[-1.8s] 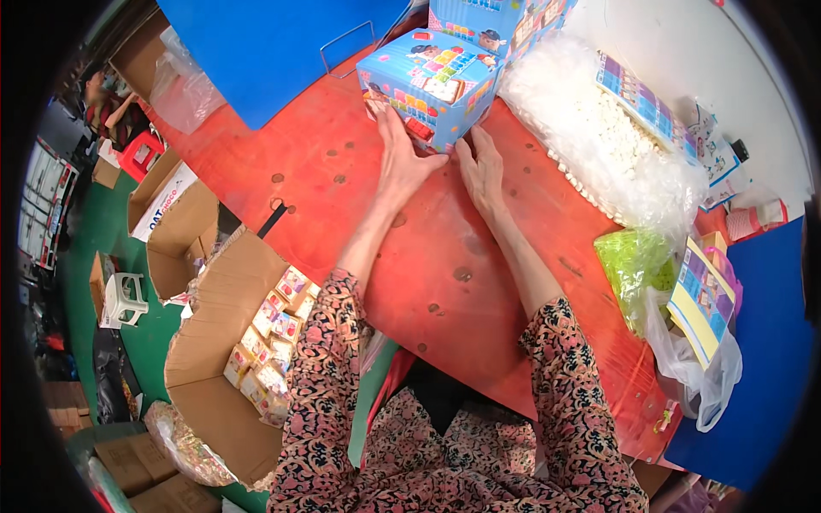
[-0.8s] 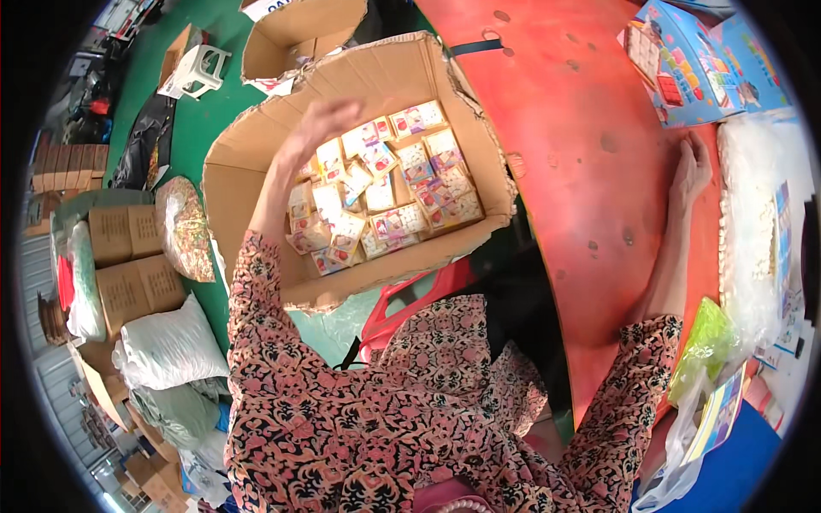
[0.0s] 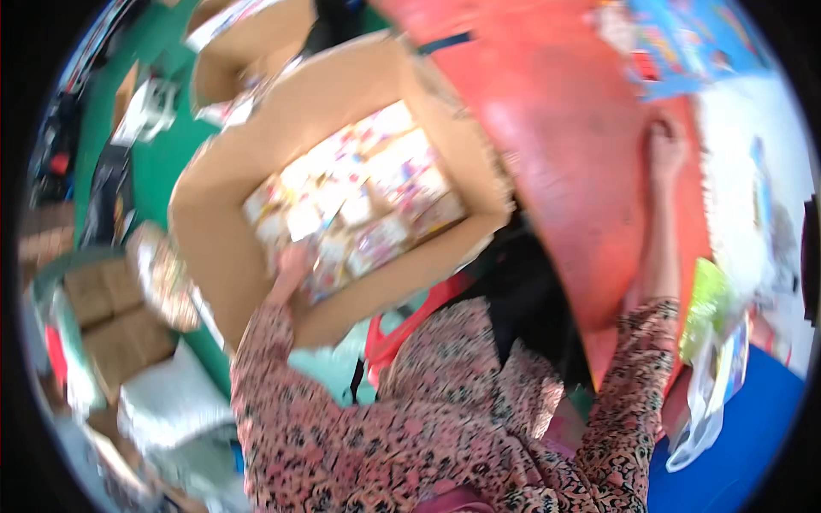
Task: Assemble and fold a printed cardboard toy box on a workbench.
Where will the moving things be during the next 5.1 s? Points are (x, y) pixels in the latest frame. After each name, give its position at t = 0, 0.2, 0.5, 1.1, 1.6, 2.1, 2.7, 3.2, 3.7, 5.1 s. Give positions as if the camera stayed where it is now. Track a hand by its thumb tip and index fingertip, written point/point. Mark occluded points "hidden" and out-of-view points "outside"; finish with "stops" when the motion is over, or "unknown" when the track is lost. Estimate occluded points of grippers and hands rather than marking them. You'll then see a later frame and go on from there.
assembled blue printed box: (661, 49) (661, 49) (661, 49) (661, 49) (661, 49) (661, 49) (661, 49) (661, 49) (661, 49) (649, 64)
left hand: (315, 255)/(306, 248) (286, 276)/(283, 265) (315, 230)/(307, 221) (324, 127)/(327, 116) (625, 186)/(635, 166) (632, 195)/(639, 171) (645, 204)/(650, 179) (651, 189)/(652, 177) (621, 10)/(574, 14) outside/(627, 4)
right hand: (658, 124)/(657, 112) (629, 119)/(628, 109) (633, 129)/(633, 117) (669, 309)/(684, 291) (749, 280)/(753, 284) (745, 110)/(745, 117) outside outside outside (709, 90)/(700, 98)

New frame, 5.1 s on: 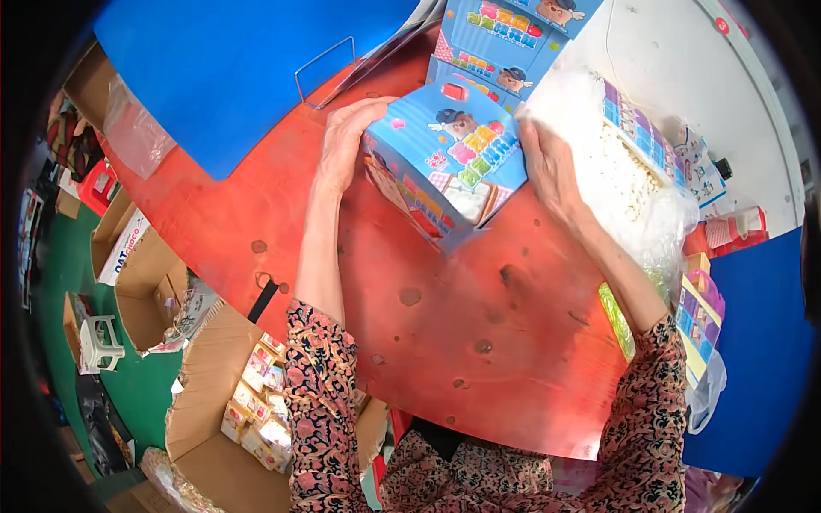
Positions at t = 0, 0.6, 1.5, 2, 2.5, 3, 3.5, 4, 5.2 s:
assembled blue printed box: (445, 158) (430, 151) (432, 135) (431, 135) (431, 135) (431, 135) (431, 135) (435, 129) (333, 154)
unfolded blue and white box blank: (385, 51) (385, 51) (385, 51) (393, 25) (141, 129) (592, 410) (625, 328) (601, 325) (605, 354)
left hand: (380, 103)/(394, 101) (405, 172)/(372, 116) (378, 90)/(354, 72) (357, 13)/(344, 22) unknown
right hand: (523, 125)/(520, 137) (473, 183)/(478, 203) (469, 157)/(461, 173) (500, 262)/(496, 255) (528, 335)/(522, 323) (624, 340)/(640, 294) (669, 381)/(667, 375) (661, 384)/(685, 372) (374, 132)/(346, 159)

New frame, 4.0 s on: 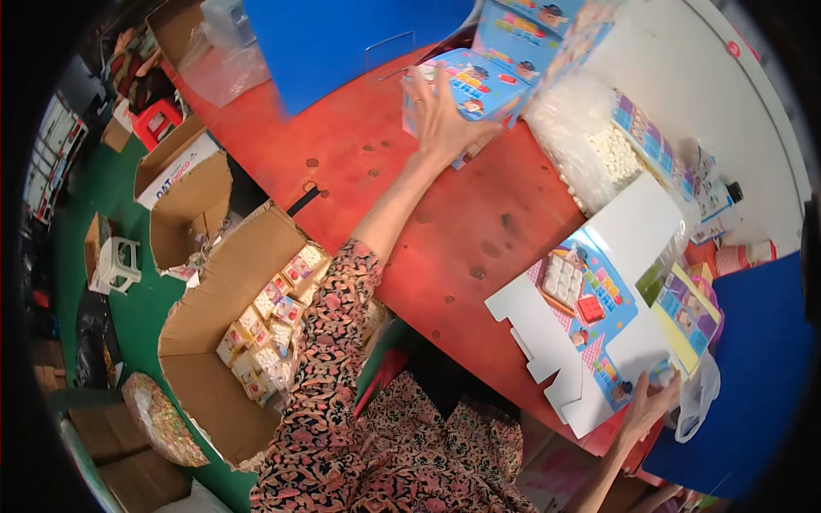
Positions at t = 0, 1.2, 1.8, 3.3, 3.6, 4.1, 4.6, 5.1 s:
assembled blue printed box: (467, 100) (392, 109) (367, 85) (330, 97) (328, 93) (326, 91) stops
left hand: (498, 131)/(438, 68) (337, 79)/(339, 92) (279, 86)/(290, 90) (343, 98)/(350, 70) (345, 91)/(353, 68) (341, 91)/(348, 67) (346, 85)/(353, 63) (335, 92)/(345, 67)
right hand: (652, 375)/(678, 367) (422, 95)/(398, 116) (343, 96)/(386, 112) (550, 344)/(541, 336) (579, 348)/(570, 341) (645, 334)/(646, 323) (641, 333)/(647, 322) (634, 345)/(640, 332)

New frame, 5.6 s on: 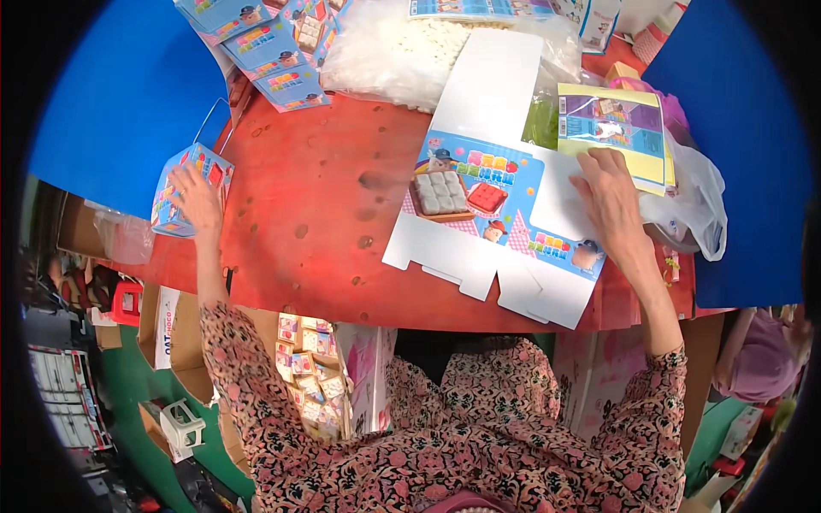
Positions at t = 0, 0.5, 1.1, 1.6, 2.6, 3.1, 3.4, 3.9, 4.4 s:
assembled blue printed box: (192, 191) (213, 181) stops
unfolded blue and white box blank: (494, 199) (488, 204) (509, 189) (503, 193) (474, 204) (478, 196) (441, 209) (447, 208) (493, 246)
left hand: (208, 179)/(191, 162) (435, 159)/(434, 147) (409, 147)/(406, 121) (416, 151)/(408, 116) (545, 156)/(505, 140) (480, 275)/(438, 229) (385, 308)/(357, 293) (407, 350)/(398, 343) (380, 220)/(365, 212)
right hand: (580, 179)/(584, 167) (545, 171)/(556, 164) (528, 154)/(505, 157) (525, 171)/(503, 167) (560, 101)/(564, 104) (524, 111)/(524, 98) (505, 103)/(530, 109) (480, 99)/(497, 106) (472, 169)/(468, 159)

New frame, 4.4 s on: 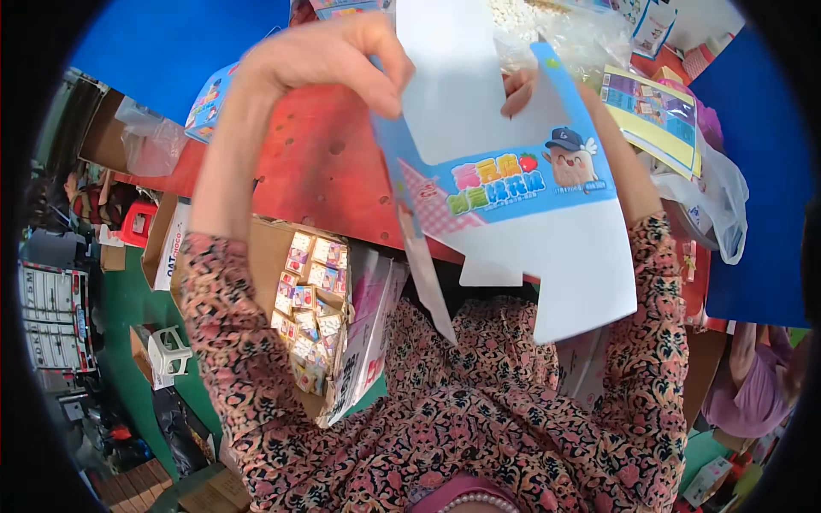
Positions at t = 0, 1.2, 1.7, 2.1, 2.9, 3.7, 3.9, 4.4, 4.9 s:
unfolded blue and white box blank: (507, 180) (505, 134) (465, 156) (476, 153) (484, 158) (504, 167) (497, 151) (497, 96) (508, 52)
left hand: (382, 121)/(370, 114) (433, 155)/(466, 142) (453, 211)/(477, 169) (477, 132)/(498, 158) (545, 158)/(539, 179) (384, 126)/(435, 134) (411, 178)/(425, 140) (409, 49)/(421, 47) (407, 73)/(411, 46)
right hand: (503, 114)/(502, 106) (563, 189)/(561, 183) (560, 227)/(555, 215) (566, 214)/(559, 214) (563, 218)/(554, 215) (613, 140)/(586, 160) (614, 129)/(586, 150) (625, 127)/(592, 122) (614, 137)/(637, 130)

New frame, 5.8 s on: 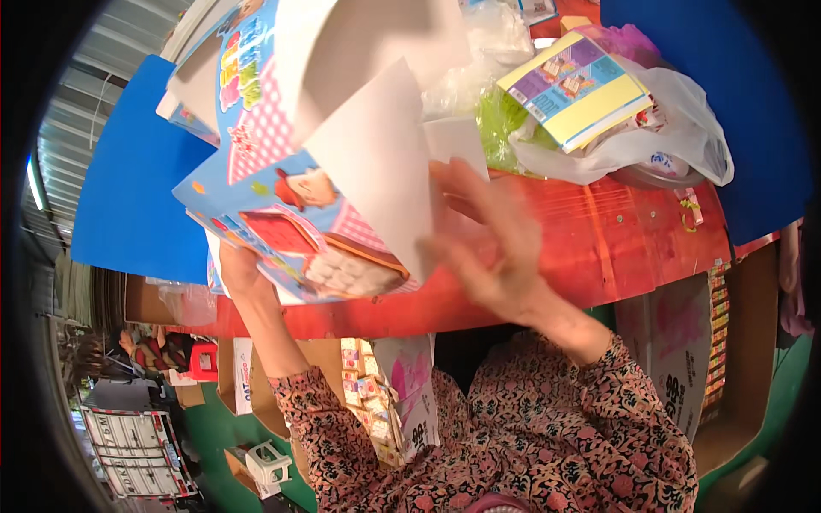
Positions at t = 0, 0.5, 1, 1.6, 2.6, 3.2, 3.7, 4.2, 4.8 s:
unfolded blue and white box blank: (333, 173) (376, 223) (364, 259) (340, 219) (310, 210) (332, 216) (317, 203) (341, 209) (353, 232)
left hand: (234, 225)/(242, 206) (316, 221)/(260, 200) (366, 184)/(362, 157) (330, 99)/(303, 114) (377, 128)/(354, 120) (288, 225)/(307, 222) (251, 217)/(271, 207) (261, 208)/(277, 203) (270, 213)/(288, 209)
right hand: (428, 247)/(444, 166) (422, 237)/(404, 199) (397, 264)/(379, 235) (399, 276)/(408, 230) (330, 250)/(372, 175) (362, 204)/(357, 208) (357, 169)/(352, 203) (360, 264)/(343, 249) (354, 276)/(347, 265)

